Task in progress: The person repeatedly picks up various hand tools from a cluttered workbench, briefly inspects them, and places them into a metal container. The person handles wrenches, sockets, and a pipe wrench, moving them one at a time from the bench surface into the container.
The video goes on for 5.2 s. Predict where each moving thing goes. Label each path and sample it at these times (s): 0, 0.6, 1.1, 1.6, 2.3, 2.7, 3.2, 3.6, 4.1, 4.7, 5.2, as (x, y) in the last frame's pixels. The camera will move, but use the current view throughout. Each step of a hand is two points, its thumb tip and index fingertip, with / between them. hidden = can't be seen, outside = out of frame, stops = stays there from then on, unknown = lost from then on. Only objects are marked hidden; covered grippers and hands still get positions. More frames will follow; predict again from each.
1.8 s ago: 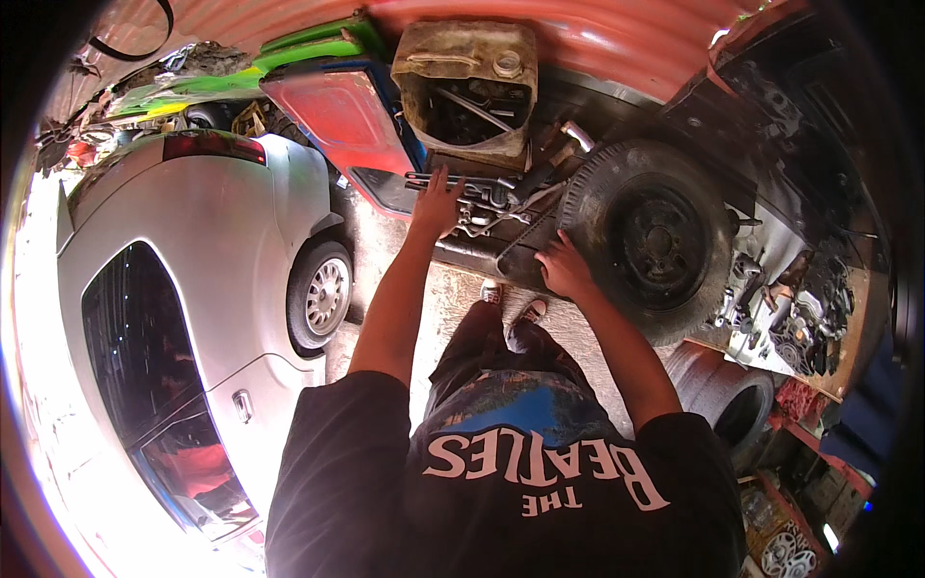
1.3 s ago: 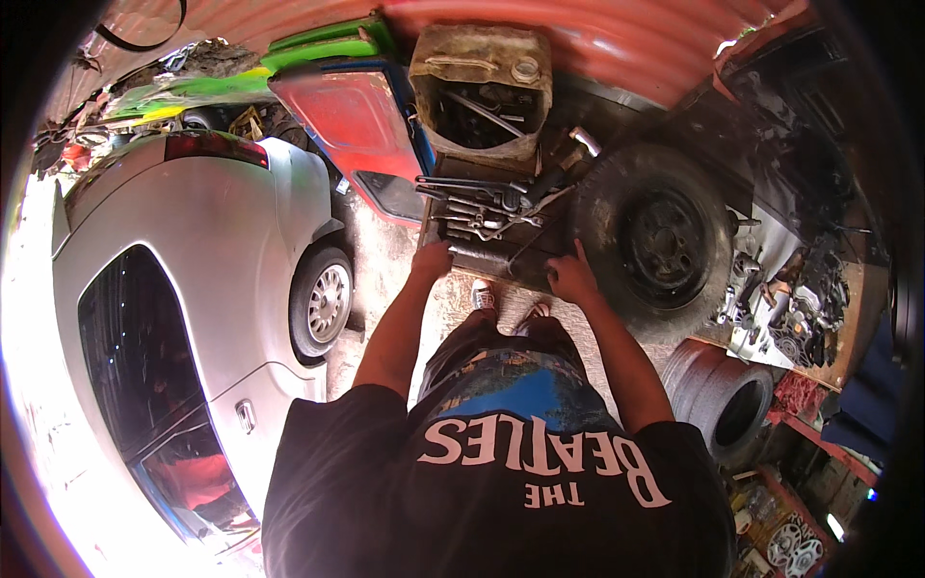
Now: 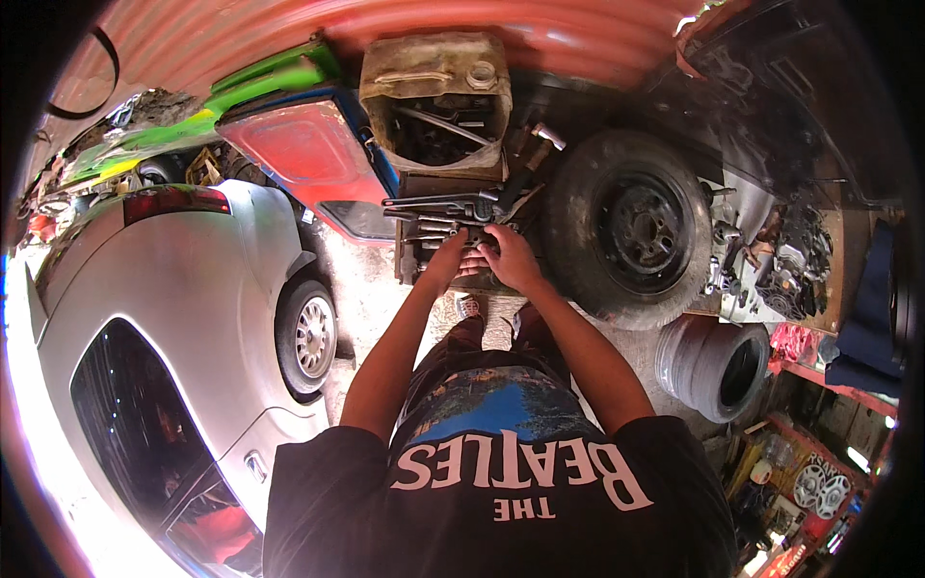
short steel socket: (483, 238) (502, 223) (529, 252) (497, 249) (490, 252) (492, 243) (490, 245) (504, 224) (457, 123) hidden hidden
small dark steel socket: hidden hidden (450, 226) (448, 231) (455, 227) (456, 220) (455, 206) (422, 166) (426, 172) (422, 179) (472, 194)
left hand: (464, 230)/(479, 242) (427, 224)/(424, 220) (454, 235)/(448, 226) (449, 226)/(450, 217) (469, 232)/(459, 216) (469, 226)/(460, 212) (462, 210)/(459, 192) (432, 165)/(418, 157) (436, 171)/(422, 164) (429, 179)/(417, 174) (433, 187)/(426, 172)
right hand: (482, 247)/(488, 228) (502, 231)/(507, 219) (531, 257)/(537, 249) (501, 255)/(506, 243) (490, 260)/(493, 250) (488, 251)/(495, 241) (492, 245)/(488, 242) (508, 226)/(505, 226) (462, 128)/(466, 117) (460, 96)/(468, 81) (465, 191)/(467, 182)

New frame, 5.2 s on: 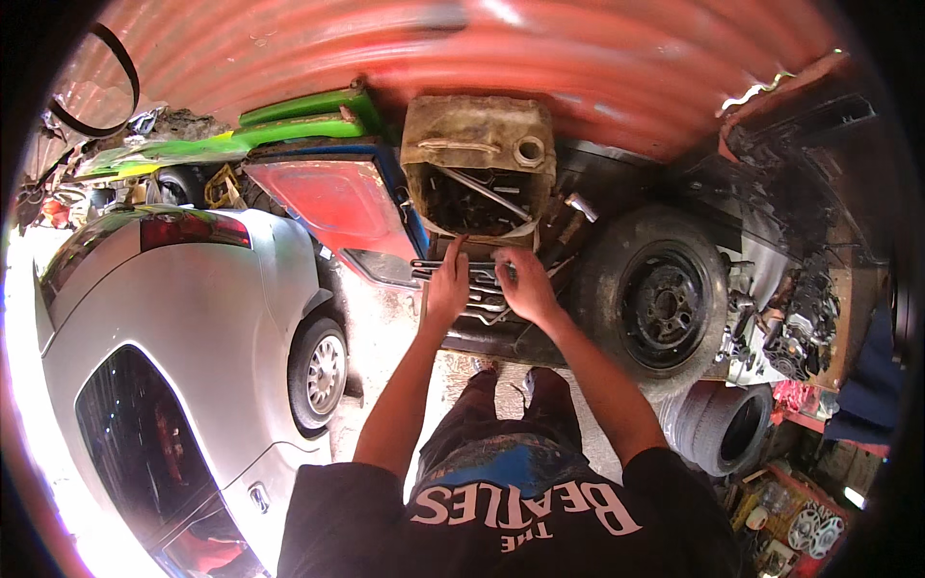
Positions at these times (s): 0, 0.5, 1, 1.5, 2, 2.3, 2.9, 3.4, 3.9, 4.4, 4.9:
small dark steel socket: (506, 269) (523, 273) (486, 195) hidden hidden hidden hidden hidden hidden hidden hidden
green and black handled tool: hidden hidden hidden hidden hidden hidden hidden (538, 263) (538, 263) (533, 272) (532, 311)
left hand: (467, 257)/(460, 239) (514, 265)/(505, 247) (477, 241)/(461, 225) (477, 244)/(459, 230) (473, 242)/(454, 229) (476, 239)/(457, 226) (535, 283)/(522, 267) (564, 278)/(554, 264) (526, 259)/(526, 247) (525, 280)/(517, 261) (524, 319)/(516, 299)
right hand: (500, 266)/(502, 256) (535, 258)/(522, 263) (480, 202)/(487, 198) (504, 160)/(516, 140) (496, 198)/(495, 183) (570, 298)/(565, 280) (572, 331)/(569, 308) (570, 333)/(570, 313) (570, 333)/(569, 313) (566, 335)/(565, 315) (536, 334)/(549, 303)

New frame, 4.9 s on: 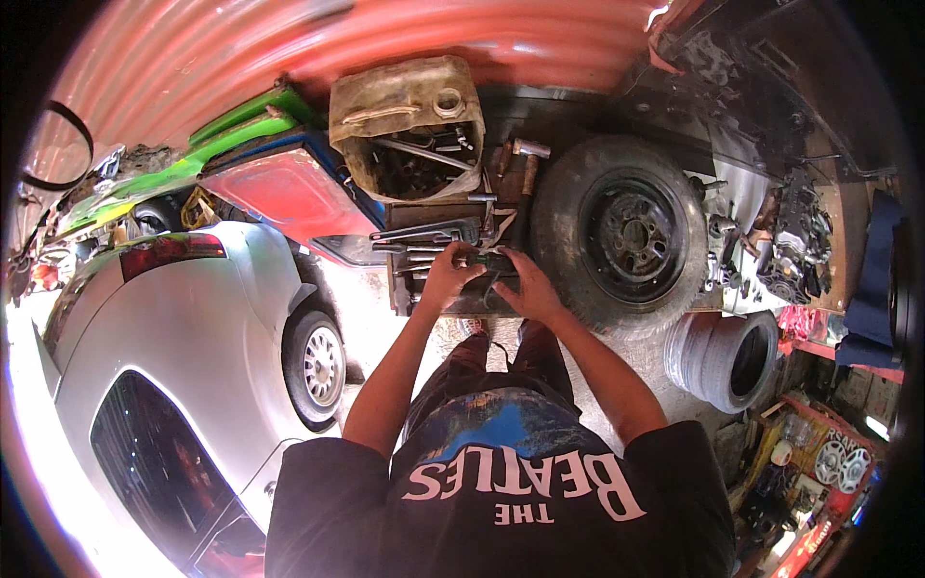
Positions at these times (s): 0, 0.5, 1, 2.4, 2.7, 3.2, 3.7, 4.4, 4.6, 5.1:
green and black handled tool: (490, 262) (495, 268) (527, 286) (506, 270) (505, 271) (502, 274) (512, 267) (451, 140) hidden hidden
small T-shaped metal tool: (484, 202) (484, 202) hidden (457, 252) (452, 247) (463, 260) (425, 232) (412, 184) (414, 183) (411, 175)
left hand: (483, 271)/(473, 253) (475, 236)/(479, 233) (481, 208)/(482, 195) (459, 258)/(464, 236) (457, 257)/(461, 236) (459, 268)/(469, 247) (430, 235)/(422, 221) (419, 190)/(410, 184) stops
right hand: (498, 285)/(506, 251) (495, 283)/(507, 270) (526, 301)/(536, 292) (512, 285)/(524, 271) (511, 285)/(521, 272) (508, 292)/(516, 283) (517, 281)/(513, 271) (438, 160)/(450, 139) (450, 154)/(453, 139) (452, 131)/(458, 115)

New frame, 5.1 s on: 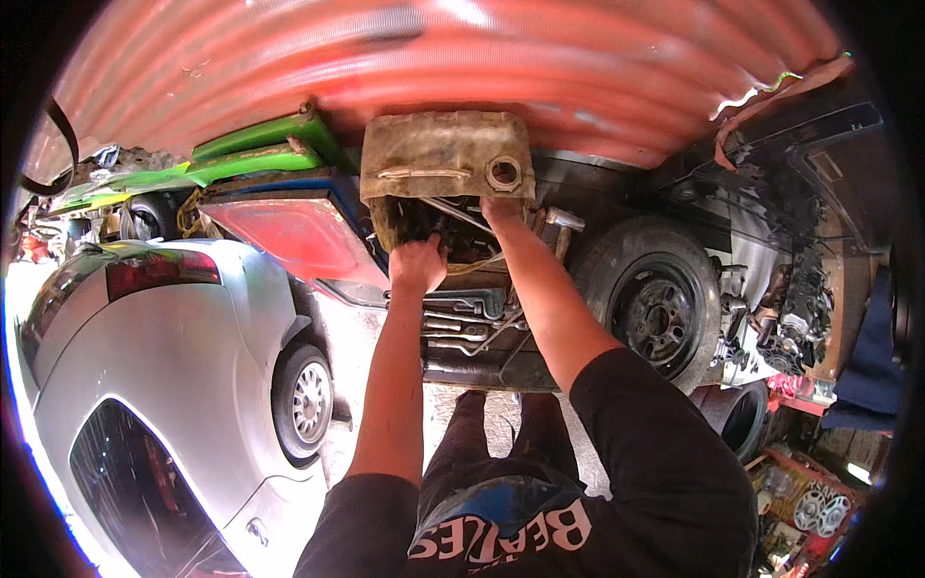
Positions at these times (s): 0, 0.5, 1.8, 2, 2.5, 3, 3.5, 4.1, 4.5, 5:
small T-shaped metal tool: (439, 234) (459, 251) hidden hidden hidden hidden hidden hidden hidden hidden
short tubular socket wrench: hidden hidden (447, 325) (447, 325) (447, 325) (447, 325) (447, 325) (453, 333) (492, 344) (559, 325)
left hand: (445, 249)/(433, 244) (446, 260)/(448, 236) (441, 273)/(417, 228) (440, 272)/(414, 227) (438, 272)/(410, 224) (423, 316)/(423, 288) (438, 330)/(431, 313) (454, 333)/(453, 322) (489, 352)/(489, 331) (430, 342)/(427, 337)
right hand: (485, 188)/(493, 170) (468, 263)/(469, 241) (477, 190)/(479, 169) (479, 186)/(481, 166) (476, 232)/(484, 214) (562, 344)/(561, 318) (560, 352)/(561, 329) (560, 348)/(559, 326) (503, 344)/(505, 332) (563, 325)/(571, 315)

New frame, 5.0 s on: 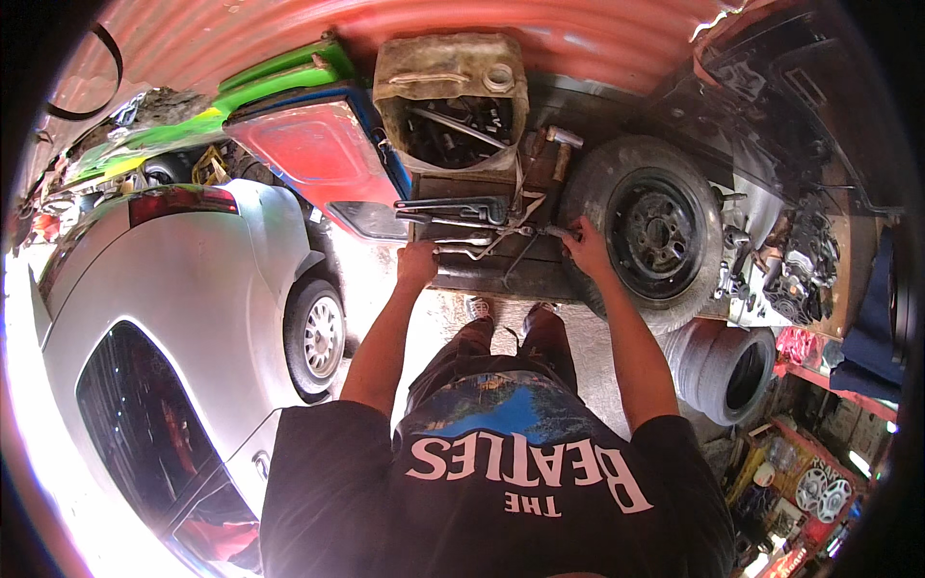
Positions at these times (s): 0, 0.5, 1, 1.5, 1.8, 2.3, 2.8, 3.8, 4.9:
short tubular socket wrench: (559, 233) (561, 233) (558, 230) (556, 229) (559, 230) (565, 224) (511, 252) (515, 245) (518, 223)
long tubular socket wrench: (452, 241) (452, 241) (460, 242) (466, 242) (481, 245) (467, 241) (456, 237) (463, 208) (479, 218)
left hand: (436, 254)/(433, 250) (454, 253)/(454, 247) (458, 257)/(458, 247) (459, 246)/(462, 246) (470, 239)/(477, 231) (461, 228)/(468, 233) (448, 226)/(460, 226) (465, 207)/(464, 200) (478, 226)/(480, 209)
right hand: (563, 234)/(571, 226) (565, 235)/(569, 230) (561, 232)/(568, 228) (562, 227)/(565, 223) (570, 222)/(568, 223) (576, 217)/(573, 221) (512, 249)/(507, 249) (507, 252)/(513, 242) (516, 228)/(517, 218)

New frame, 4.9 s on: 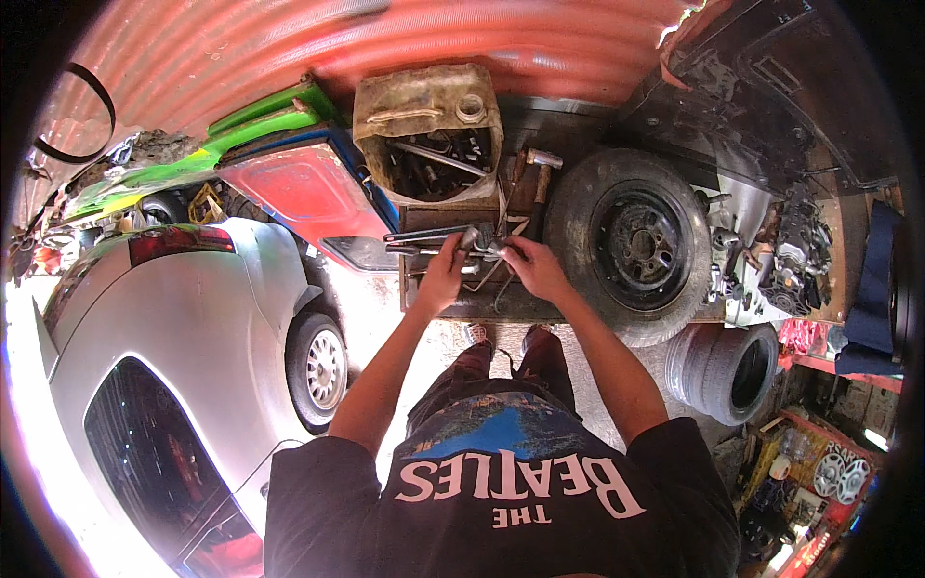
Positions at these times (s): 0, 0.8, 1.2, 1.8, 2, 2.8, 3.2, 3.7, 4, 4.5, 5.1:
short tubular socket wrench: (504, 249) (480, 215) (441, 155) hidden hidden hidden hidden hidden hidden hidden hidden
long tubular socket wrench: (464, 247) (398, 183) (400, 185) (401, 189) (409, 182) (488, 257) (538, 262) (542, 264) (503, 231) (446, 157) hidden
steel wrench: hidden (448, 267) (448, 267) (448, 267) (448, 267) (448, 267) (448, 267) (470, 259) (443, 259) (444, 289) (435, 272)
left hand: (466, 253)/(468, 237) (405, 190)/(390, 179) (406, 194)/(396, 193) (408, 196)/(399, 190) (412, 191)/(403, 191) (494, 245)/(491, 256) (453, 272)/(449, 261) (465, 270)/(459, 263) (445, 271)/(433, 265) (449, 303)/(437, 303) (441, 290)/(438, 279)
right hand: (503, 253)/(505, 243) (479, 217)/(487, 211) (440, 158)/(446, 151) (397, 140)/(402, 133) (412, 147)/(418, 143) (482, 275)/(486, 264) (532, 278)/(538, 279) (537, 279)/(541, 280) (506, 241)/(508, 245) (445, 144)/(451, 136) (454, 175)/(453, 157)

